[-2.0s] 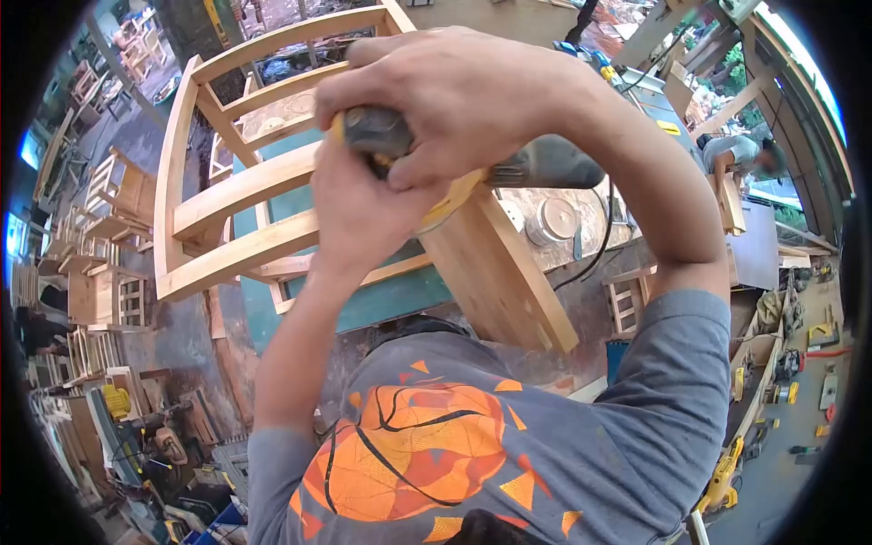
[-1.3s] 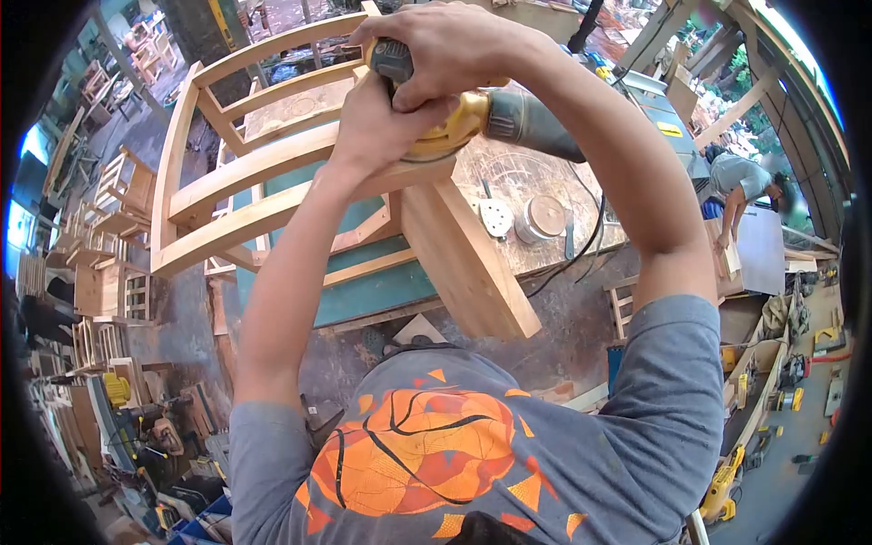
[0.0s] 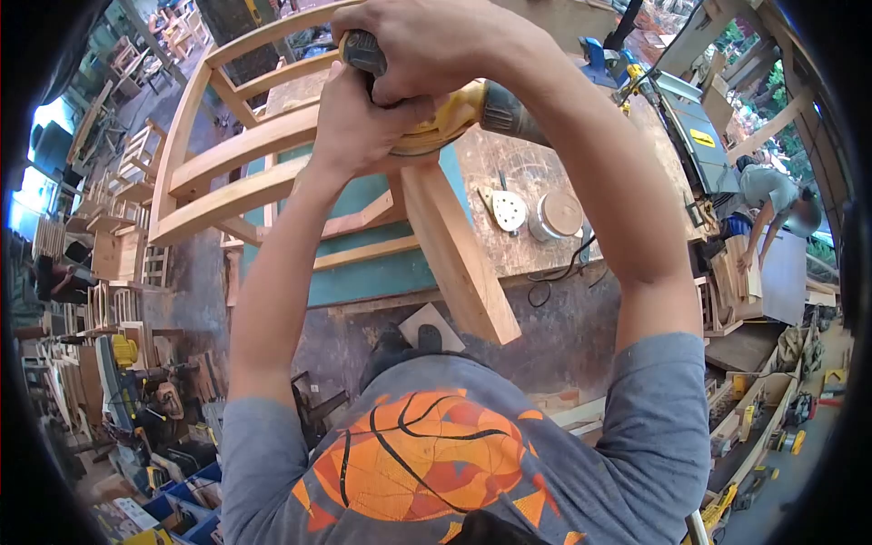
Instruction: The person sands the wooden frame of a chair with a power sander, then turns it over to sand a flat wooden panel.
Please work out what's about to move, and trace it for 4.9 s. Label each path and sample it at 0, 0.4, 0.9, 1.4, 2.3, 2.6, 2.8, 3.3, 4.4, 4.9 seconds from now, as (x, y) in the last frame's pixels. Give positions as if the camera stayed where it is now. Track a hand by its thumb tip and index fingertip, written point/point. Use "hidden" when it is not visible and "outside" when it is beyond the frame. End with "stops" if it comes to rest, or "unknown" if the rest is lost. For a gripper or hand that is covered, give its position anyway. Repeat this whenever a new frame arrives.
yellow and black power sander: (429, 116) (439, 148) (380, 117) (214, 137) (185, 150) (149, 173) (152, 168) (212, 125) (348, 91) (353, 89)
wooden chair: (320, 170) (320, 170) (320, 170) (309, 180) (312, 185) (303, 187) (307, 187) (331, 187) (304, 173) (304, 173)
left hand: (438, 99)/(410, 72) (442, 133)/(407, 102) (224, 189)/(186, 172) (163, 220)/(155, 212) (161, 222)/(151, 215) (161, 223)/(150, 215) (163, 222)/(151, 215) (169, 221)/(161, 214) (346, 87)/(341, 61) (361, 86)/(351, 61)
right hand: (399, 81)/(375, 37) (417, 126)/(377, 63) (357, 103)/(308, 49) (191, 141)/(164, 115) (170, 148)/(143, 131) (127, 175)/(122, 144) (133, 167)/(122, 137) (191, 118)/(187, 93) (283, 55)/(320, 49) (307, 46)/(337, 49)

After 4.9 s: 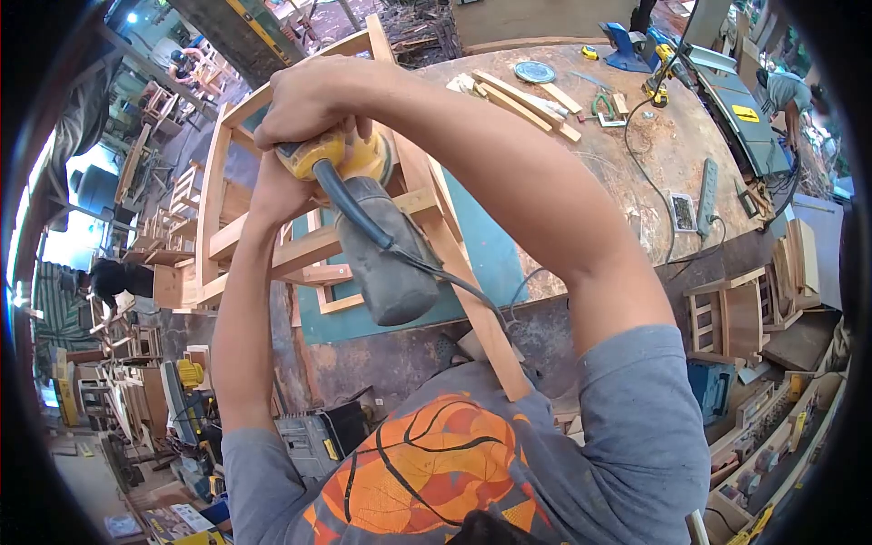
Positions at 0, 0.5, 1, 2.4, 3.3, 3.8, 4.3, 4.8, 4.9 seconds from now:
yellow and black power sander: (338, 166) (341, 159) (344, 158) (333, 168) (235, 221) (366, 333) (454, 355) (412, 280) (406, 279)
wooden chair: (327, 218) (327, 218) (327, 218) (327, 218) (327, 218) (366, 214) (375, 211) stops
left hand: (347, 159)/(335, 131) (347, 158)/(336, 124) (348, 149)/(345, 115) (336, 163)/(324, 143) (227, 215)/(208, 201) (304, 242)/(273, 184) (346, 246)/(316, 178) stops
right hand: (272, 147)/(311, 129) (269, 141)/(303, 100) (272, 138)/(313, 116) (263, 157)/(274, 129) (189, 237)/(177, 202) (365, 335)/(304, 210) (477, 374)/(463, 281) (414, 274)/(398, 193) (406, 272)/(394, 193)

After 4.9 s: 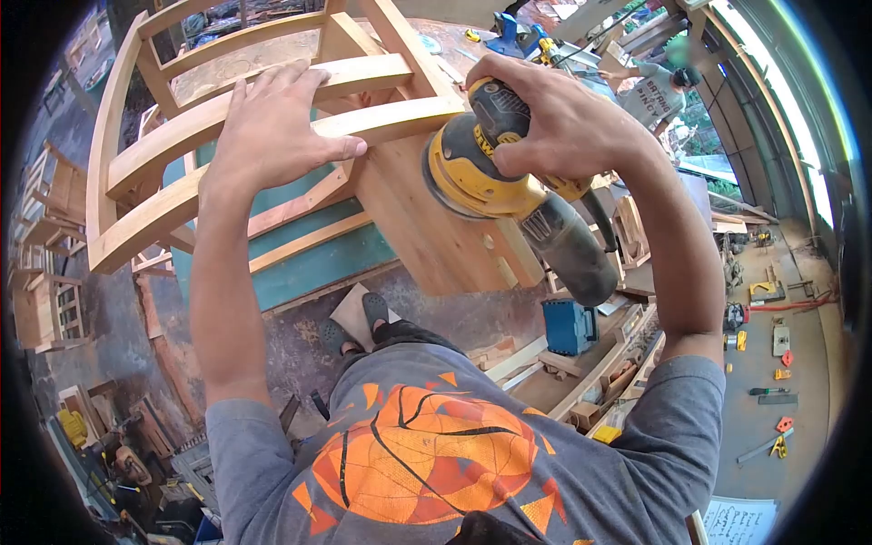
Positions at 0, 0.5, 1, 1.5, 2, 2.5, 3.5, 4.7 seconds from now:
yellow and black power sander: (490, 161) (524, 212) (526, 214) (540, 224) (535, 212) (536, 208) (485, 152) (552, 250)
wooden chair: (300, 143) (316, 153) (311, 153) (317, 148) (320, 141) (320, 141) (306, 145) (295, 143)
right hand: (509, 149)/(485, 84) (556, 223)/(541, 154) (561, 227)/(541, 158) (564, 236)/(546, 166) (557, 220)/(539, 158) (556, 220)/(538, 157) (512, 159)/(477, 94) (588, 276)/(574, 206)

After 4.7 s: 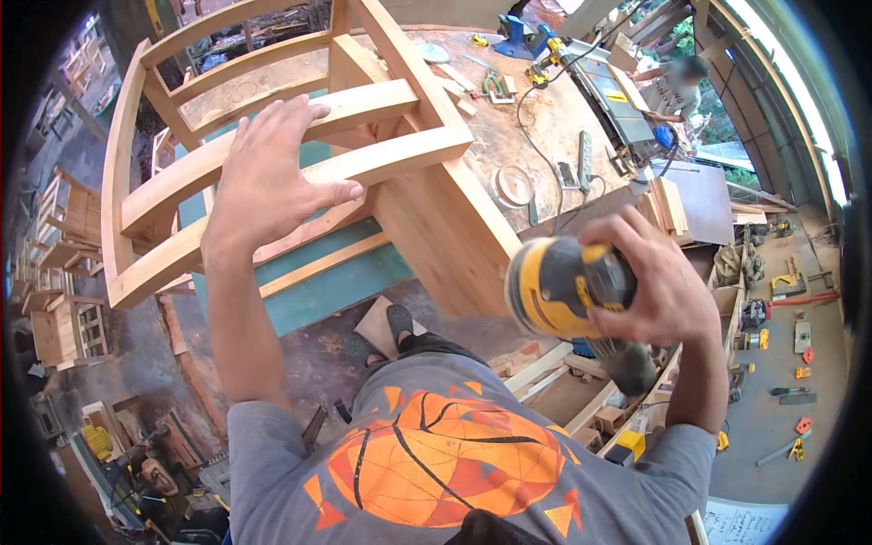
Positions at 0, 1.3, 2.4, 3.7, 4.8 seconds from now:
yellow and black power sander: (565, 286) (573, 238) (502, 124) (483, 73) (522, 205)
left hand: (348, 188)/(315, 107) (440, 162)/(458, 125) (329, 204)/(287, 124) stops
right hand: (602, 310)/(587, 240) (601, 254)/(577, 187) (520, 100)/(470, 39) (492, 61)/outside (564, 212)/(522, 146)

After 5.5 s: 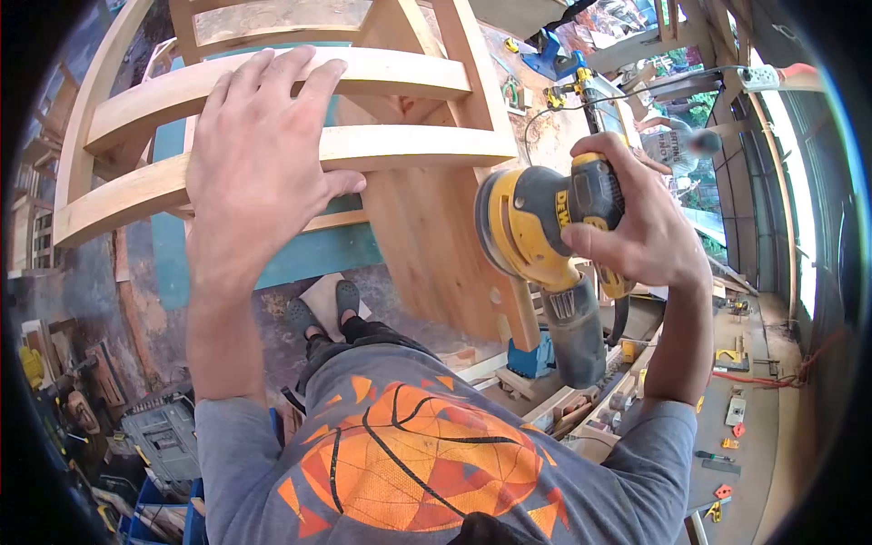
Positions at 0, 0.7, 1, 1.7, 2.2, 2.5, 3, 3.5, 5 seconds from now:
yellow and black power sander: (548, 225) (581, 340) (579, 305) (592, 287) (593, 278) (558, 286) (527, 320) (533, 310) (580, 294)
wooden chair: (313, 143) (293, 127) (293, 127) (293, 127) (293, 127) (293, 127) (306, 119) (305, 125) (351, 89)
left hand: (325, 167)/(327, 61) (389, 182)/(400, 115) (268, 198)/(260, 143) (328, 220)/(299, 153) (427, 249)/(379, 200) (456, 170)/(437, 148) (309, 129)/(310, 118) (68, 251)/(99, 181) (522, 123)/(507, 112)
right hand: (581, 234)/(584, 162) (605, 363)/(610, 299) (607, 321)/(603, 254) (617, 295)/(613, 234) (608, 298)/(605, 246) (565, 307)/(570, 266) (534, 334)/(540, 297) (540, 327)/(553, 288) (587, 313)/(605, 278)

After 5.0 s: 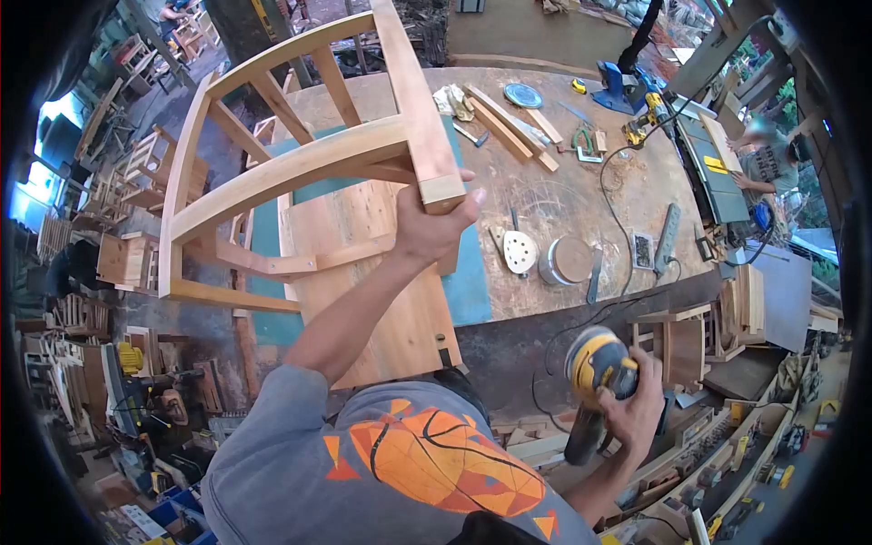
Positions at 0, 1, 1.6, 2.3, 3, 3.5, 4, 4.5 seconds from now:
yellow and black power sander: (599, 371) (469, 133) (477, 124) (456, 101) (472, 121) (506, 139) (485, 70) (482, 91)
wooden chair: (334, 198) (336, 249) (340, 227) (299, 215) (341, 192) (364, 184) (337, 184) (361, 192)
left hand: (478, 196)/(467, 187) (293, 242)/(267, 204) (353, 189)/(321, 145) (342, 171)/(337, 133) (266, 206)/(240, 164) (270, 204)/(237, 163) (222, 276)/(180, 261) (338, 372)/(304, 370)
right hand: (606, 392)/(634, 351) (450, 108)/(422, 54) (461, 107)/(424, 48) (451, 82)/(426, 37) (470, 92)/(470, 48) (503, 113)/(490, 59) (471, 49)/(455, 5) (465, 69)/(463, 24)

